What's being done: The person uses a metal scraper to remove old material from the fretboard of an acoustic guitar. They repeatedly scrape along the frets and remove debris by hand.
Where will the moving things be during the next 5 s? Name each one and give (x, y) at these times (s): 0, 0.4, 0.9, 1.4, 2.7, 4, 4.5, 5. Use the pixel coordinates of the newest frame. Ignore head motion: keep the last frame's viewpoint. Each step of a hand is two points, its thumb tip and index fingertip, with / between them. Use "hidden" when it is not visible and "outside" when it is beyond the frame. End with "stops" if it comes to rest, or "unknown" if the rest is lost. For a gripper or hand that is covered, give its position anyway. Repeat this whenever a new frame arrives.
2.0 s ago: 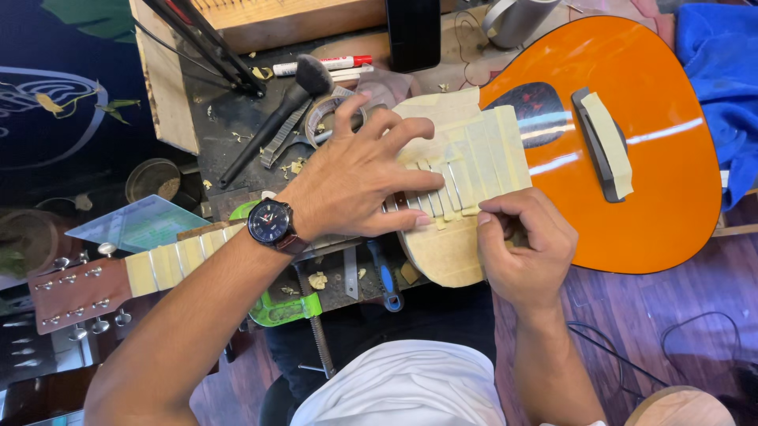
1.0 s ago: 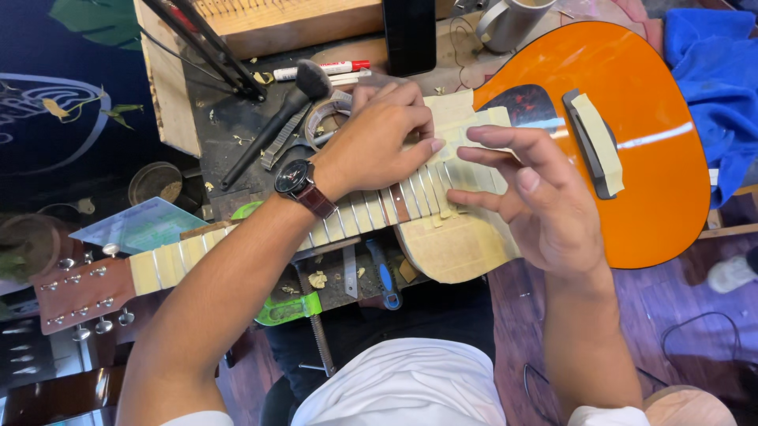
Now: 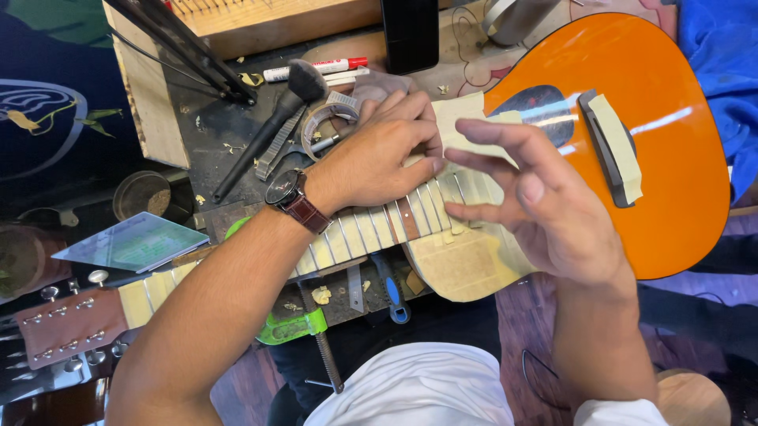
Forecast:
flat metal scraper file: (354, 285) (354, 285) (354, 285) (354, 285) (354, 331) (469, 207) (464, 205) (467, 218)
right hand: (527, 183)/(473, 134) (580, 229)/(512, 176) (462, 234)/(460, 194) (366, 318)/(345, 291) (372, 350)/(360, 338) (483, 234)/(484, 208) (482, 229)/(471, 210) (492, 242)/(474, 227)

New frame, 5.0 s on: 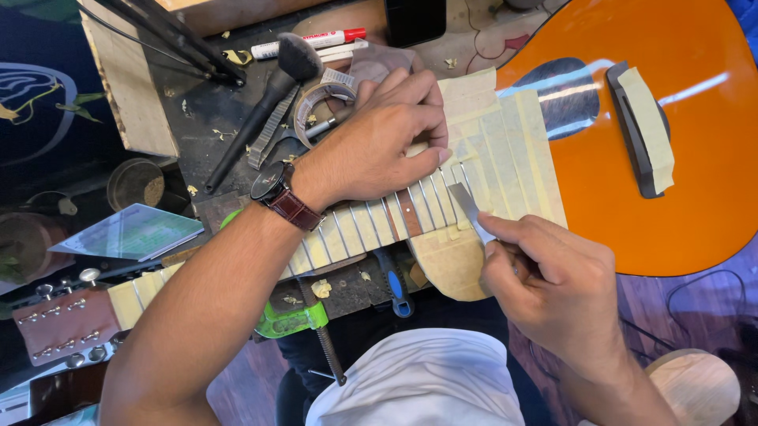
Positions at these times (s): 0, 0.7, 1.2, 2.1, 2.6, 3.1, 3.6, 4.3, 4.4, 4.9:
flat metal scraper file: (473, 214) (485, 245) (484, 248) (484, 250) (485, 251) (493, 245) (495, 249) (477, 205) (474, 201) (470, 195)
right hand: (499, 240)/(481, 223) (512, 270)/(496, 252) (512, 278)/(494, 259) (513, 279)/(495, 259) (518, 274)/(495, 256) (528, 265)/(503, 245) (531, 264)/(505, 248) (502, 235)/(493, 215) (498, 229)/(489, 209) (496, 222)/(483, 202)

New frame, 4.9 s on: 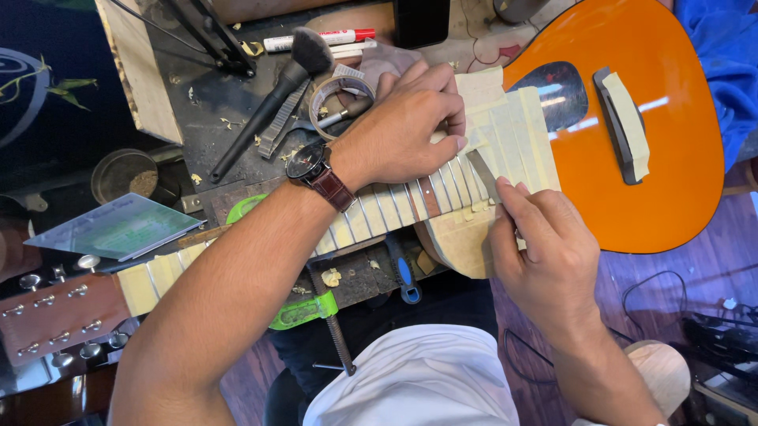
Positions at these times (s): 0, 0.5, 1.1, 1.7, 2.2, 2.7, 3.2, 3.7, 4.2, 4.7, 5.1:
flat metal scraper file: (486, 179) (477, 172) (495, 219) (497, 224) (496, 228) (498, 229) (533, 224) stops
left hand: (460, 143)/(452, 145) (459, 144)/(449, 148) (461, 142)/(451, 147) (462, 143)/(451, 147) (460, 140)/(452, 147) (460, 142)/(453, 145) (479, 190)/(478, 196) (456, 175)/(466, 186) (499, 184)/(477, 199) (495, 167)/(475, 194) (500, 185)/(472, 198)
right hand: (511, 202)/(501, 183) (492, 202)/(485, 180) (518, 250)/(502, 231) (515, 255)/(505, 235) (517, 257)/(506, 239) (519, 256)/(508, 239) (557, 247)/(553, 230) stops

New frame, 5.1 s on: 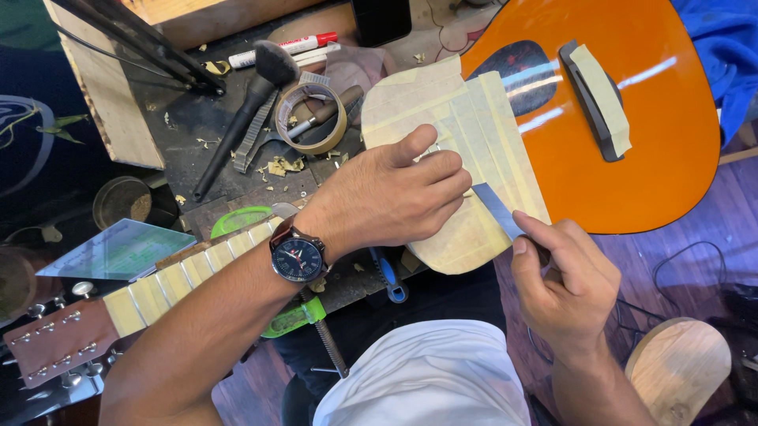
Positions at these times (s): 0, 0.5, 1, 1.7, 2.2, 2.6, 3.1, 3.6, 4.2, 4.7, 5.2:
left hand: (456, 181)/(434, 196) (457, 168)/(436, 192) (454, 175)/(438, 194) (457, 161)/(438, 186) (449, 164)/(430, 190) (438, 152)/(423, 186) (454, 173)/(438, 189) (449, 161)/(439, 186) (445, 168)/(428, 196) (458, 170)/(442, 192) (447, 152)/(435, 180)

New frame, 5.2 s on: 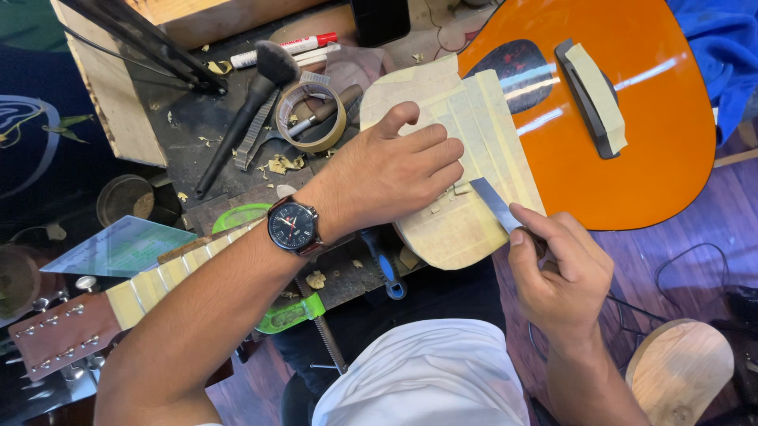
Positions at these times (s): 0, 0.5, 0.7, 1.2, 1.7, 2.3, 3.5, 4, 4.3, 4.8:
flat metal scraper file: (496, 207) (473, 211) (470, 217) (479, 215) (482, 215) (478, 204) (443, 173) (434, 168) (429, 165) (493, 183)
left hand: (444, 148)/(432, 176) (440, 144)/(432, 175) (439, 145)/(434, 174) (426, 138)/(428, 150) (399, 102)/(409, 110) (417, 140)/(433, 130) (417, 105)/(411, 111) (432, 136)/(410, 138) (428, 135)/(408, 141) (444, 172)/(431, 156)
right hand: (521, 226)/(517, 208) (502, 233)/(492, 215) (503, 234)/(486, 220) (509, 232)/(499, 216) (511, 232)/(501, 216) (505, 226)/(497, 208) (468, 191)/(456, 177) (455, 193)/(441, 175) (445, 195)/(434, 177) (523, 212)/(514, 193)

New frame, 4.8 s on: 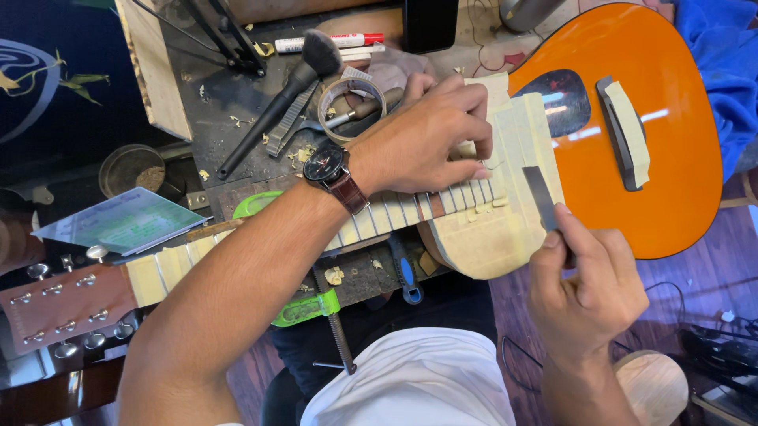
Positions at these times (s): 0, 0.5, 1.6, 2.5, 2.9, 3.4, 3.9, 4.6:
flat metal scraper file: (541, 198) (532, 209) (514, 189) (514, 189) (513, 188) (516, 188) stops
left hand: (490, 182)/(478, 165) (475, 105)/(466, 107) (479, 159)/(471, 156) (475, 131)/(470, 151) (470, 131)/(456, 163) (480, 144)/(471, 161) (479, 129)/(469, 151) (458, 113)/(435, 106)
right hand: (567, 229)/(562, 210) (556, 235)/(554, 219) (539, 209)/(535, 191) (538, 209)/(534, 191) (539, 210)/(533, 191) (538, 208)/(534, 191) (539, 208)/(535, 190) (543, 211)/(542, 192)

